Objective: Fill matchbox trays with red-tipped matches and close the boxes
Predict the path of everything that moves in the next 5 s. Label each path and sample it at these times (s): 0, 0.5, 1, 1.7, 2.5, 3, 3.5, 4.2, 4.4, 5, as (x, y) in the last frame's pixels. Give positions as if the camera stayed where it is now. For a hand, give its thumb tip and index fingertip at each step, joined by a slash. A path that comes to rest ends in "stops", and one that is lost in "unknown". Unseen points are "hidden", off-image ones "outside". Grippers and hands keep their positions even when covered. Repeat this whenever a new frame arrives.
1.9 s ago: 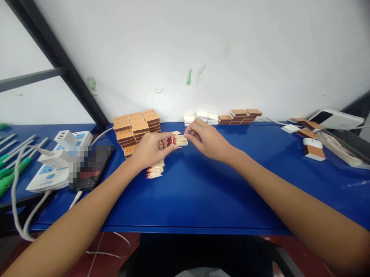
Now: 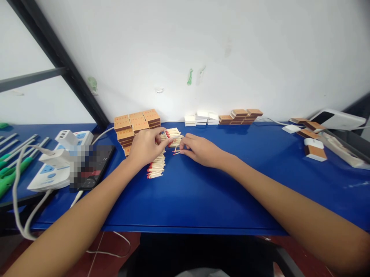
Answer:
white matchbox tray: (173, 133) (174, 136) (182, 142) (177, 135) (180, 139) (180, 139) (180, 138) (179, 134) (179, 133) (181, 137)
orange matchbox sleeve: (240, 112) (240, 112) (240, 112) (240, 112) (239, 111) (238, 112) (232, 112) (203, 127) (198, 131) (197, 132)
left hand: (172, 139)/(167, 133) (172, 142)/(169, 136) (181, 150)/(179, 141) (175, 141)/(172, 134) (177, 146)/(177, 137) (177, 145)/(176, 133) (178, 145)/(176, 135) (179, 140)/(174, 134) (180, 140)/(175, 133) (181, 144)/(177, 133)
right hand: (183, 151)/(182, 151) (187, 145)/(188, 147) (187, 139)/(186, 140) (208, 121)/(209, 125) (234, 112)/(241, 108) (235, 114)/(241, 109) (229, 117)/(233, 108) (203, 135)/(202, 122) (197, 139)/(197, 127) (197, 140)/(196, 128)

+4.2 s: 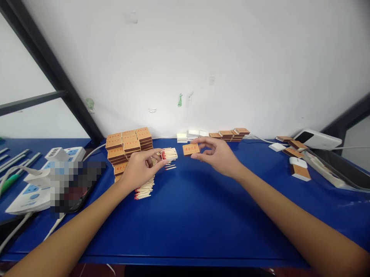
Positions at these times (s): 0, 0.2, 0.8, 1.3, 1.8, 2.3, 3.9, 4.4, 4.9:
orange matchbox sleeve: (191, 149) (186, 153) (185, 155) (178, 164) (178, 168) (134, 135) (115, 149) stops
left hand: (168, 161)/(165, 153) (169, 160)/(166, 152) (170, 165)/(168, 152) (177, 176)/(174, 164) (178, 179)/(174, 168) (131, 147)/(127, 132) (118, 183)/(117, 177) unknown
right hand: (192, 156)/(191, 143) (186, 161)/(186, 148) (185, 162)/(185, 149) (178, 170)/(175, 151) (176, 173)/(173, 154) (194, 150)/(193, 137) (195, 156)/(191, 158) (192, 157)/(190, 160) (198, 137)/(196, 134)

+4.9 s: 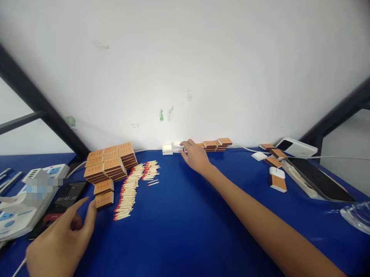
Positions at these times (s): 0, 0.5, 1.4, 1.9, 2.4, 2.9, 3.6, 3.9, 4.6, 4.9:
white matchbox tray: (178, 144) (167, 178) (168, 190) (166, 189) (150, 166) (151, 167) (151, 168) (152, 171) (155, 173) (151, 169)
red-tipped match: hidden hidden hidden hidden hidden hidden (123, 221) (133, 215) (152, 179) hidden
left hand: (91, 206)/(85, 196) (150, 173)/(149, 170) (163, 199)/(164, 182) (162, 196)/(162, 185) (145, 174)/(142, 166) (147, 176)/(143, 168) (148, 177)/(143, 170) (147, 179)/(145, 170) (150, 182)/(149, 170) (147, 178)/(145, 170)
right hand: (181, 151)/(180, 147) (172, 181)/(171, 183) (166, 178)/(166, 180) (174, 189)/(174, 192) (163, 178)/(162, 180) (126, 223)/(128, 221) (126, 219)/(130, 216) (137, 213)/(142, 210) (156, 181)/(157, 179) (124, 221)/(127, 217)

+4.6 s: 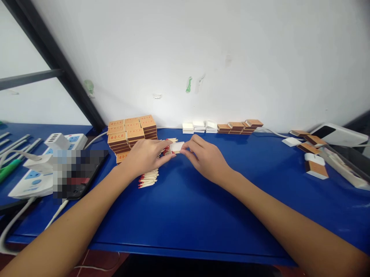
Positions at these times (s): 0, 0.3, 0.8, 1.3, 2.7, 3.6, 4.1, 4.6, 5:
right hand: (182, 153)/(182, 153) (149, 189)/(150, 186) (152, 188)/(157, 186) (186, 150)/(189, 149) (154, 188)/(154, 187) (187, 150)/(189, 149) (187, 149)/(190, 148) (187, 150)/(191, 148) (188, 153)/(191, 153)

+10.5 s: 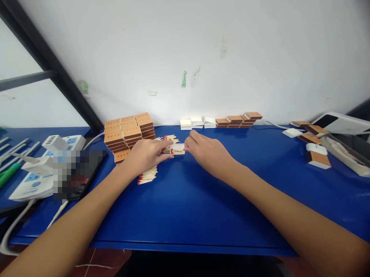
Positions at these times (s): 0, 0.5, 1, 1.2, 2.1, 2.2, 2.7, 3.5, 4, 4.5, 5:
white matchbox tray: (177, 148) (178, 147) (171, 137) (172, 138) (174, 143) (174, 143) (177, 146) (171, 139) (171, 139) (174, 145) (174, 143)
red-tipped match: hidden hidden hidden (144, 184) (162, 180) (162, 180) (178, 149) hidden hidden hidden hidden
red-tipped match: hidden hidden hidden hidden (164, 182) (164, 182) (163, 179) (157, 186) (146, 187) (172, 156) hidden
left hand: (172, 156)/(171, 144) (176, 156)/(174, 144) (169, 145)/(165, 137) (169, 146)/(165, 138) (171, 150)/(168, 140) (171, 150)/(168, 140) (174, 155)/(171, 144) (169, 146)/(165, 138) (169, 146)/(165, 138) (170, 152)/(168, 142) (172, 151)/(168, 140)
right hand: (188, 146)/(190, 147) (182, 148)/(186, 146) (149, 185)/(149, 181) (148, 183)/(152, 182) (168, 180)/(171, 179) (167, 181)/(171, 181) (183, 148)/(185, 147) (162, 183)/(164, 185) (149, 184)/(152, 183) (174, 156)/(176, 155) (181, 146)/(182, 146)

